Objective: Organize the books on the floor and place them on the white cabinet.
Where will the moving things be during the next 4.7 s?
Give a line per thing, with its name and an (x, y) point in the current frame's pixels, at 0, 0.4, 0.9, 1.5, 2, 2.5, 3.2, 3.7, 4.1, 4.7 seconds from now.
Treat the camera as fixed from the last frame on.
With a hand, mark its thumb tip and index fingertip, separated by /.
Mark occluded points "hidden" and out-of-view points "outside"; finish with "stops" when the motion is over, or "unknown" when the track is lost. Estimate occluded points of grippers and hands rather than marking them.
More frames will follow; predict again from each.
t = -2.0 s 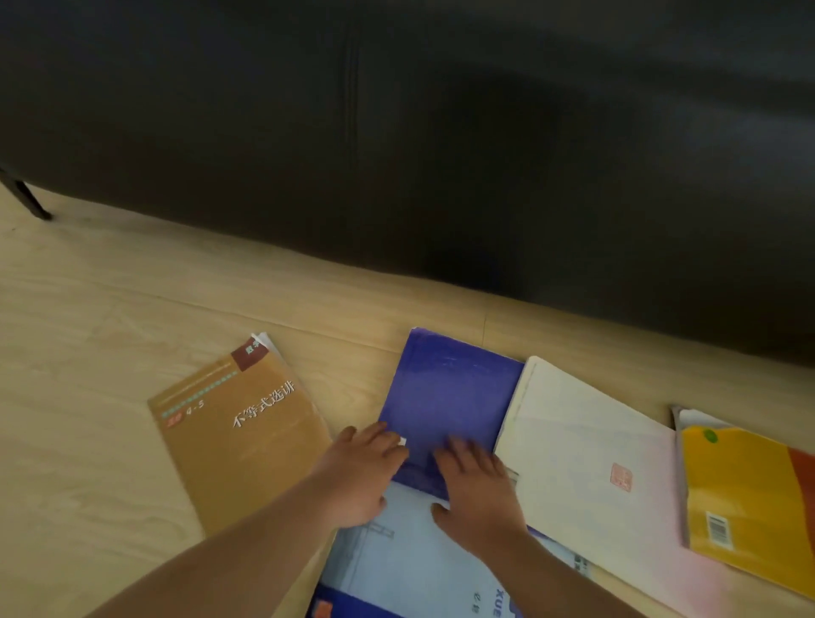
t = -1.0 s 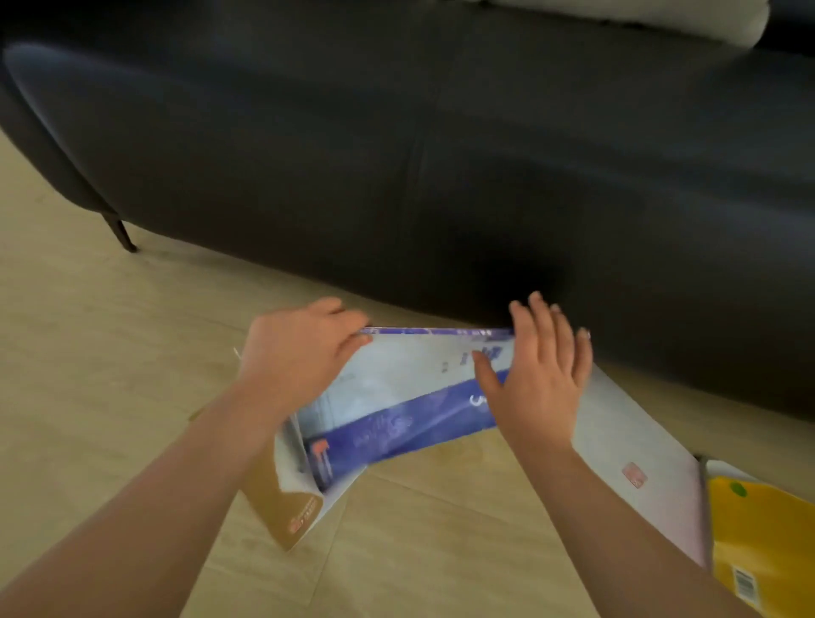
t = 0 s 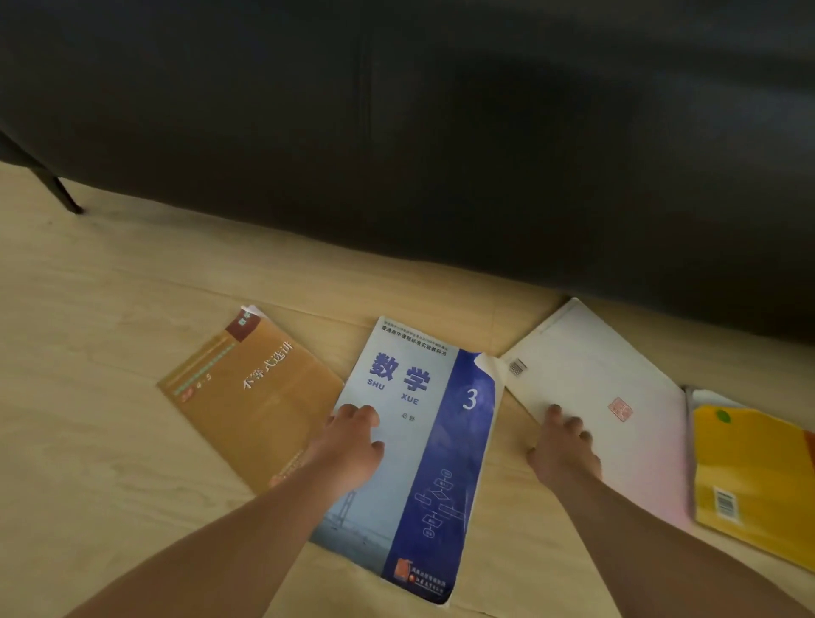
blue and grey math textbook: (407, 456) (374, 561) stops
pink and white physics textbook: (611, 410) (611, 410) (614, 413) (612, 380) (466, 306) (414, 424) (412, 429) (436, 457) (435, 314) (435, 314)
thin brown textbook: (252, 398) (252, 398) (252, 398) (252, 398) (252, 398) (252, 398) (278, 357) (373, 347) (436, 427) (426, 433)
left hand: (383, 429)/(378, 407) (406, 431)/(399, 404) (396, 431)/(392, 412) (403, 406)/(398, 388) (430, 290)/(430, 278) (333, 413)/(325, 416) (240, 400)/(245, 407) (327, 375)/(336, 379) (409, 404)/(395, 371) (528, 427)/(524, 431)
right hand: (539, 445)/(557, 408) (575, 496)/(570, 457) (549, 439)/(556, 397) (620, 383)/(617, 370) (529, 272)/(508, 244) (464, 447)/(496, 425) (464, 461)/(497, 437) (480, 458)/(493, 447) (556, 477)/(562, 463) (642, 486)/(688, 473)

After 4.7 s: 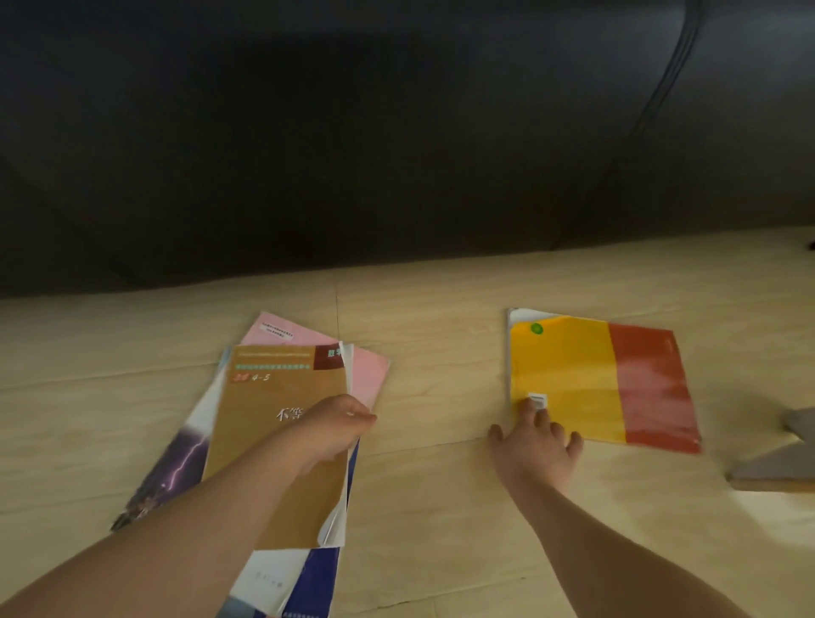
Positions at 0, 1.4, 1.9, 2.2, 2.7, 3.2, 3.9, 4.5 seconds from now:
blue and grey math textbook: (306, 589) (306, 589) (306, 589) (306, 589) outside hidden hidden hidden
pink and white physics textbook: (287, 334) (287, 334) (287, 334) (287, 334) (241, 357) hidden hidden hidden
thin brown textbook: (283, 440) (283, 440) (283, 440) (283, 440) (231, 394) hidden hidden hidden
red and yellow English textbook 6: (601, 382) (289, 324) (274, 453) (280, 460) (292, 481) hidden hidden hidden
left hand: (374, 410)/(374, 414) (205, 297)/(195, 286) (192, 474)/(192, 451) (209, 458)/(177, 438) (240, 481)/(232, 480) unknown
right hand: (497, 420)/(534, 391) (350, 274)/(392, 228) (323, 448)/(346, 389) (313, 462)/(378, 420) (310, 492)/(321, 478) unknown

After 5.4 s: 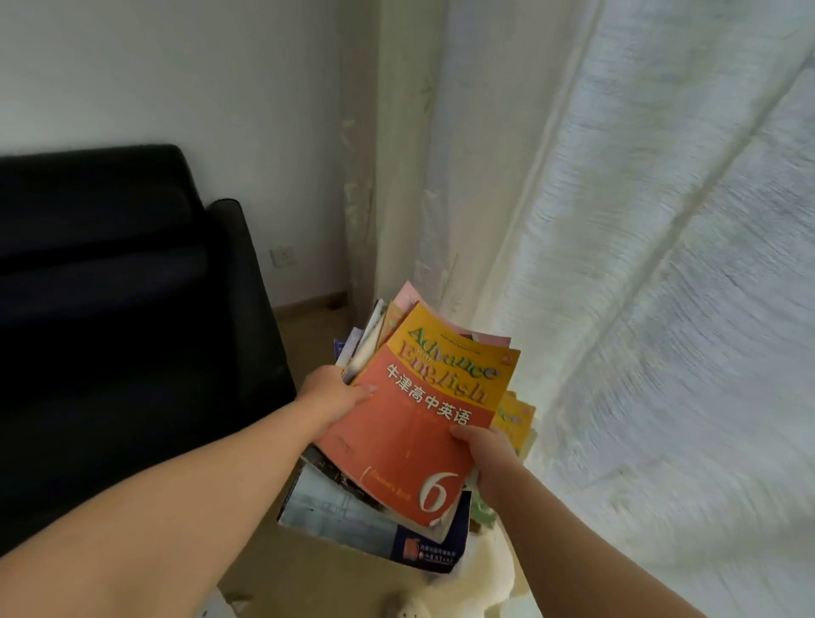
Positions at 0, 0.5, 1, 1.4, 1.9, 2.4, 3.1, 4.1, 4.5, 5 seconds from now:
blue and grey math textbook: (369, 529) (372, 423) (332, 413) (337, 432) (308, 454) stops
pink and white physics textbook: (410, 298) (404, 274) (393, 294) (405, 313) (392, 314) (408, 329) (368, 342) stops
thin brown textbook: (392, 320) (392, 286) (374, 300) (361, 318) (349, 316) hidden hidden (328, 406) (350, 403) (314, 405)
red and yellow English textbook 6: (418, 410) (406, 360) (381, 362) (377, 374) (363, 372) (363, 386) (341, 396) (335, 335) (355, 390) (309, 397)
left hand: (378, 386)/(363, 387) (373, 339)/(365, 341) (355, 348)/(345, 352) (343, 370)/(339, 371) (356, 351)/(351, 341) (392, 339)/(392, 328) (333, 378)/(340, 362) (310, 320)/(312, 320) (335, 365)/(339, 369) (336, 345)/(349, 369)
right hand: (448, 432)/(446, 423) (428, 378)/(429, 372) (400, 382)/(401, 376) (398, 390)/(410, 390) (398, 366)/(429, 351) (403, 348)/(421, 336) (371, 405)/(403, 388) (383, 401)/(411, 396) (429, 413)/(419, 410) (385, 412)/(387, 415)

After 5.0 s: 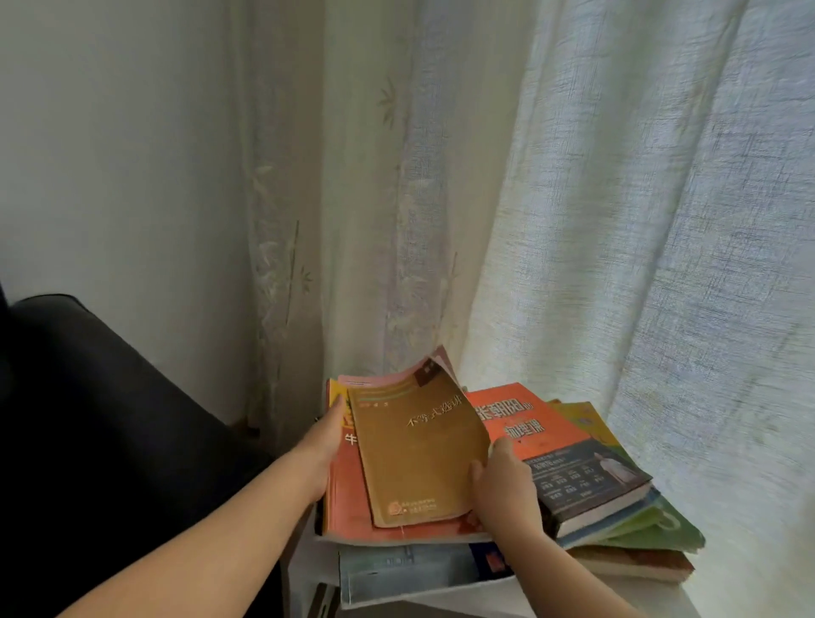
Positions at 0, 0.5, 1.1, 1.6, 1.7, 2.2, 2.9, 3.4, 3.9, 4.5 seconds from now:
pink and white physics textbook: (388, 378) (435, 372) (436, 268) (421, 259) (421, 262) (411, 382) (404, 389) stops
thin brown textbook: (418, 446) (412, 445) (445, 429) (434, 404) (428, 403) (428, 476) (429, 484) stops
red and yellow English textbook 6: (346, 491) (401, 535) (436, 300) (425, 296) (422, 296) (397, 400) (348, 460) stops
thick orange and black book: (558, 452) (558, 452) (558, 452) (558, 452) (558, 452) (558, 452) (572, 441) (574, 450) (689, 473) outside
left hand: (359, 389)/(382, 427) (370, 427)/(361, 415) (393, 395)/(361, 368) (383, 388)/(356, 359) (383, 405)/(362, 373) (378, 465)/(350, 430) (478, 468)/(473, 450) (560, 435)/(542, 445) (645, 499)/(621, 425) outside
right hand: (478, 457)/(484, 458) (455, 460)/(473, 456) (461, 407)/(481, 381) (460, 387)/(483, 374) (449, 405)/(474, 385) (488, 449)/(488, 441) (559, 462)/(558, 454) (573, 488)/(584, 483) (764, 524)/(697, 532) outside

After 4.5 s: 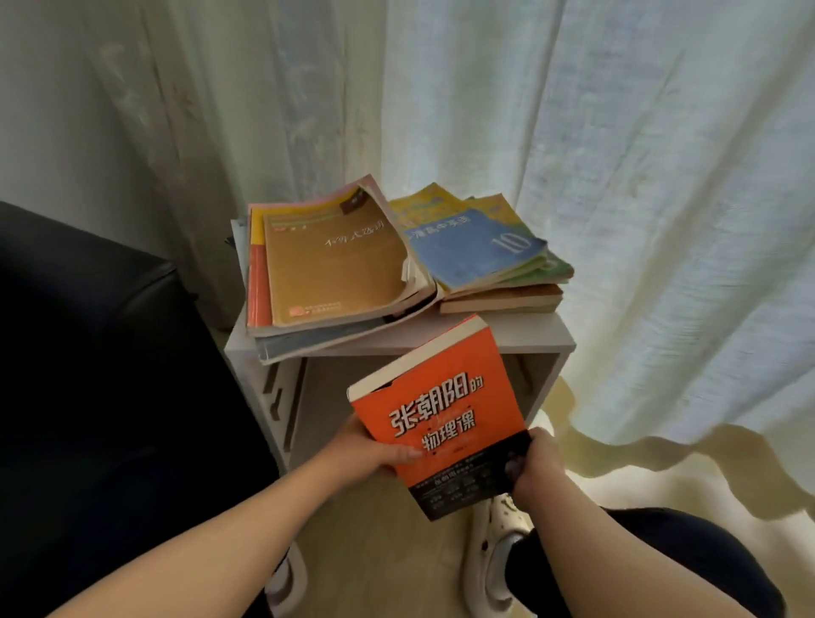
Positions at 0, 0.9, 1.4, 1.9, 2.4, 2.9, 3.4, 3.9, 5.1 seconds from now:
thick orange and black book: (446, 418) (325, 410) (318, 425) (315, 426) (313, 416) stops
left hand: (423, 452)/(416, 414) (328, 423)/(311, 413) (319, 421)/(305, 419) (320, 423)/(312, 432) (303, 417)/(298, 417) (238, 345)/(249, 345) (281, 254)/(289, 256) (323, 274)/(291, 253) (297, 249)/(302, 248)
right hand: (520, 440)/(522, 445) (382, 384)/(378, 387) (363, 391)/(362, 397) (358, 397)/(356, 405) (362, 413)/(363, 419) (356, 362)/(346, 361) (371, 241)/(365, 232) (386, 249)/(392, 258) (377, 258)/(396, 245)

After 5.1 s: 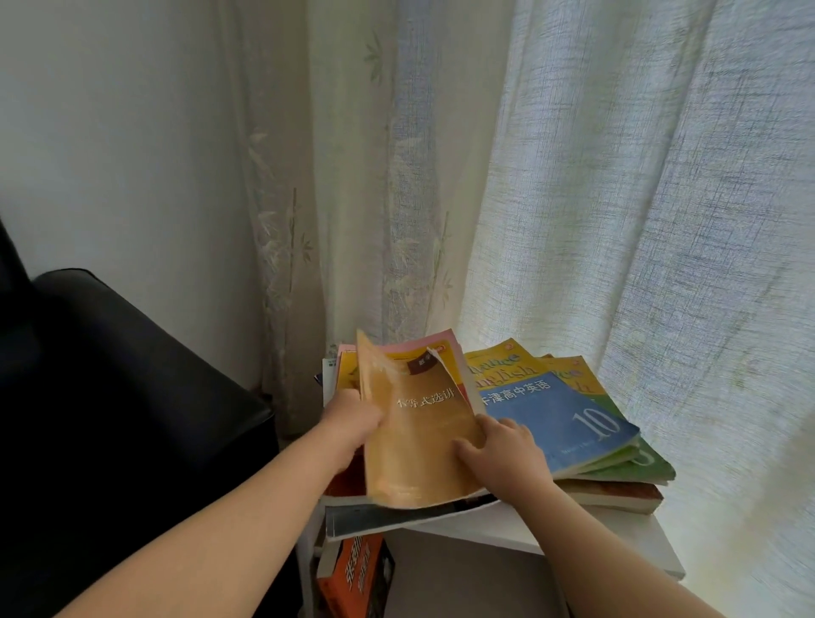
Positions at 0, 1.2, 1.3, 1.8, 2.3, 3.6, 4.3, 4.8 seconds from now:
thin brown textbook: (418, 431) (389, 433) (387, 434) (373, 427) (394, 436) (386, 428) (367, 386) (291, 349)
blue and yellow English textbook 10: (550, 410) (550, 410) (546, 412) (557, 415) (558, 415) (555, 412) (551, 393) (443, 385)
left hand: (378, 408)/(383, 408) (347, 425)/(349, 417) (345, 424)/(350, 418) (328, 406)/(337, 404) (345, 427)/(344, 419) (327, 409)/(332, 404) (307, 370)/(297, 350) (242, 378)/(238, 364)
right hand: (454, 430)/(472, 413) (491, 447)/(497, 409) (492, 447)/(496, 421) (515, 411)/(507, 395) (502, 430)/(488, 421) (482, 430)/(479, 416) (525, 390)/(517, 402) (395, 394)/(390, 383)

